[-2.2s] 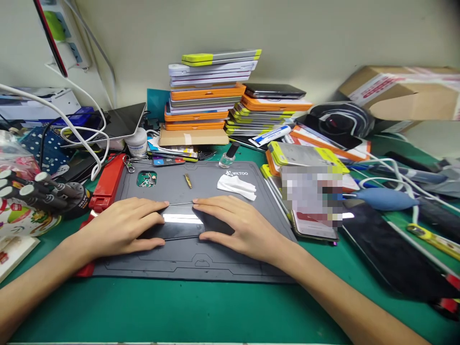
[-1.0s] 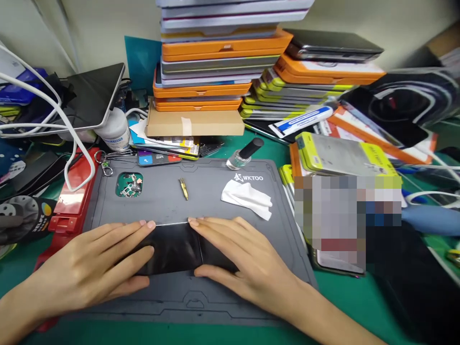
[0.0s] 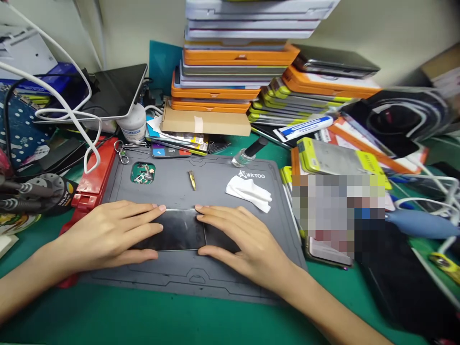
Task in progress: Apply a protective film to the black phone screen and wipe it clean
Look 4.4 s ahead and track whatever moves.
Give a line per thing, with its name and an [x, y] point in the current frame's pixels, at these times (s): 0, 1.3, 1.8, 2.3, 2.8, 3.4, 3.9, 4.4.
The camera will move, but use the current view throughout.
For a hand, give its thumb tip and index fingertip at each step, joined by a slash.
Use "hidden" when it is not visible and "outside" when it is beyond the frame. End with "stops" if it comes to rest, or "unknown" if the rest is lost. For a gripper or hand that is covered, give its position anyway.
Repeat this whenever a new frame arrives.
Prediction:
clear screen protector film: [170, 230] [171, 233] [174, 229] [178, 228] [177, 226] [179, 226] [176, 227] [180, 226]
left hand: [155, 247]/[162, 225] [153, 249]/[171, 222] [153, 245]/[169, 225] [152, 239]/[178, 217] [148, 244]/[173, 220] [147, 243]/[172, 223] [141, 244]/[167, 224] unknown
right hand: [200, 245]/[196, 218] [202, 248]/[197, 213] [203, 246]/[201, 211] [207, 242]/[205, 210] [208, 241]/[205, 209] [207, 239]/[204, 205] stops

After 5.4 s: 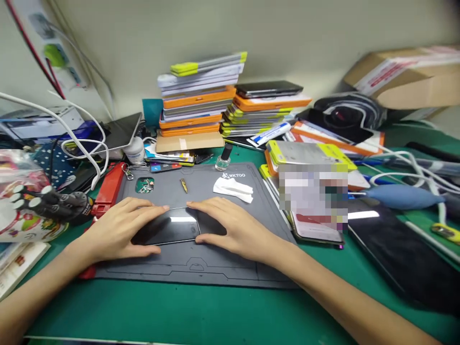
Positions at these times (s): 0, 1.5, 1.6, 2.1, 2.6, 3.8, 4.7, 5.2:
white cleaning wipe: [234, 189] [223, 188] [222, 186] [225, 184] [205, 207] [195, 221] [183, 215] [187, 212]
left hand: [158, 239]/[167, 207] [137, 214]/[149, 212] [136, 213]/[149, 212] [137, 213]/[146, 209] [138, 213]/[148, 211] stops
right hand: [196, 239]/[186, 207] [226, 193]/[216, 188] [223, 193]/[219, 191] [227, 189]/[224, 183] [212, 209]/[211, 212] [197, 234]/[181, 228] [185, 229]/[171, 218] [187, 226]/[175, 214]

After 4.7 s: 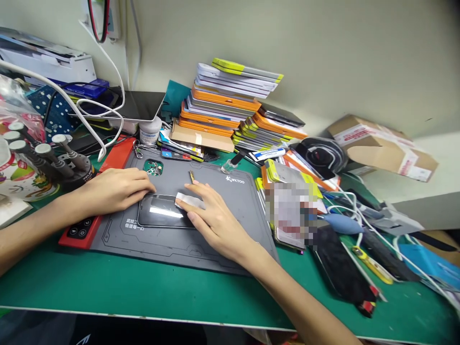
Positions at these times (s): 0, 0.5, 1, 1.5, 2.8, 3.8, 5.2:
white cleaning wipe: [187, 201] [191, 200] [197, 206] [179, 209] [137, 209] [171, 210] [154, 211]
left hand: [147, 192]/[153, 193] [146, 191]/[153, 192] [139, 182]/[138, 186] [136, 179]/[137, 183] [140, 181]/[144, 182] [142, 181]/[144, 183] [139, 181]/[139, 184]
right hand: [191, 214]/[176, 202] [194, 212]/[180, 199] [204, 224]/[189, 204] [178, 248]/[172, 212] [125, 252]/[133, 208] [160, 241]/[165, 205] [147, 250]/[148, 215]

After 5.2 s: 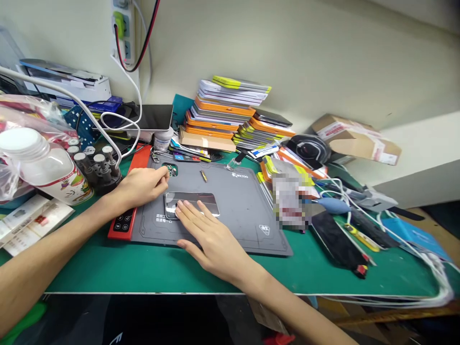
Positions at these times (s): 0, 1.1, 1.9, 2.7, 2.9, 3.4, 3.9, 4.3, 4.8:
white cleaning wipe: [181, 205] [206, 193] [207, 193] [207, 194] [206, 194] [206, 192] [207, 193] [206, 194] [202, 201]
left hand: [163, 181]/[162, 184] [172, 208]/[180, 202] [163, 214]/[178, 209] [167, 217]/[181, 210] [169, 214]/[180, 207] [169, 198]/[169, 191] [178, 202]/[165, 194] stops
right hand: [180, 238]/[175, 209] [212, 204]/[202, 191] [214, 205]/[203, 189] [214, 204]/[204, 192] [214, 203]/[205, 193] [212, 204]/[206, 192] [213, 210]/[204, 197] [212, 213]/[202, 200] [209, 223]/[199, 206]

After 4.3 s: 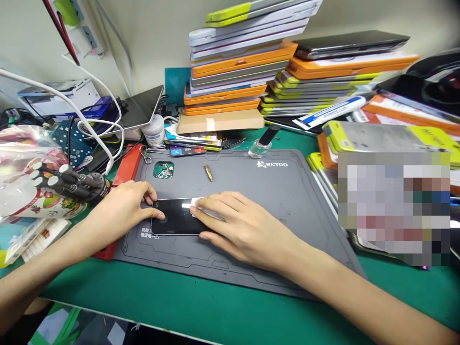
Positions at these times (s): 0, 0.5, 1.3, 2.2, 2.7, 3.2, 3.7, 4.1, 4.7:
white cleaning wipe: [195, 204] [190, 214] [178, 213] [162, 219] [154, 223] [197, 212] [190, 209] [184, 209] [169, 206]
left hand: [163, 214]/[152, 203] [164, 215]/[153, 203] [164, 214]/[153, 203] [163, 213]/[156, 202] [162, 214]/[156, 204] [164, 215]/[157, 202] [156, 197]/[156, 201] stops
right hand: [201, 232]/[192, 211] [197, 244]/[185, 221] [191, 253]/[175, 230] [168, 269]/[156, 238] [158, 272]/[148, 239] [199, 223]/[196, 223] [194, 221]/[185, 215] [189, 223]/[179, 214] [174, 222]/[164, 214]

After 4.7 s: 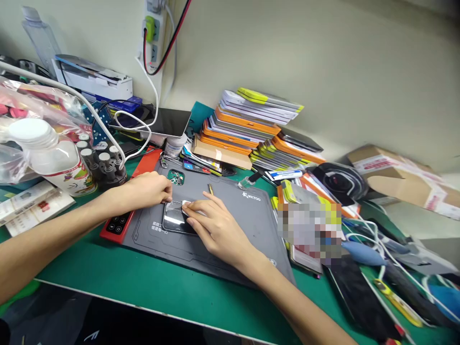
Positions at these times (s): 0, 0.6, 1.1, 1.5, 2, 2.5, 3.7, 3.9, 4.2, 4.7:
white cleaning wipe: [186, 205] [164, 208] [203, 216] [222, 219] [220, 210] [198, 215] [203, 226] [180, 216] [167, 202] [189, 206]
left hand: [166, 196]/[166, 202] [163, 194]/[166, 200] [167, 190]/[167, 194] [176, 194]/[164, 198] [173, 192]/[164, 196] [136, 228]/[149, 220] [147, 238]/[157, 226] stops
right hand: [190, 219]/[179, 211] [169, 225]/[156, 215] [209, 233]/[194, 219] [228, 237]/[217, 225] [224, 229]/[213, 215] [195, 243]/[189, 216] [206, 248]/[193, 226] [180, 238]/[173, 218] [168, 218]/[159, 203] [194, 222]/[181, 206]

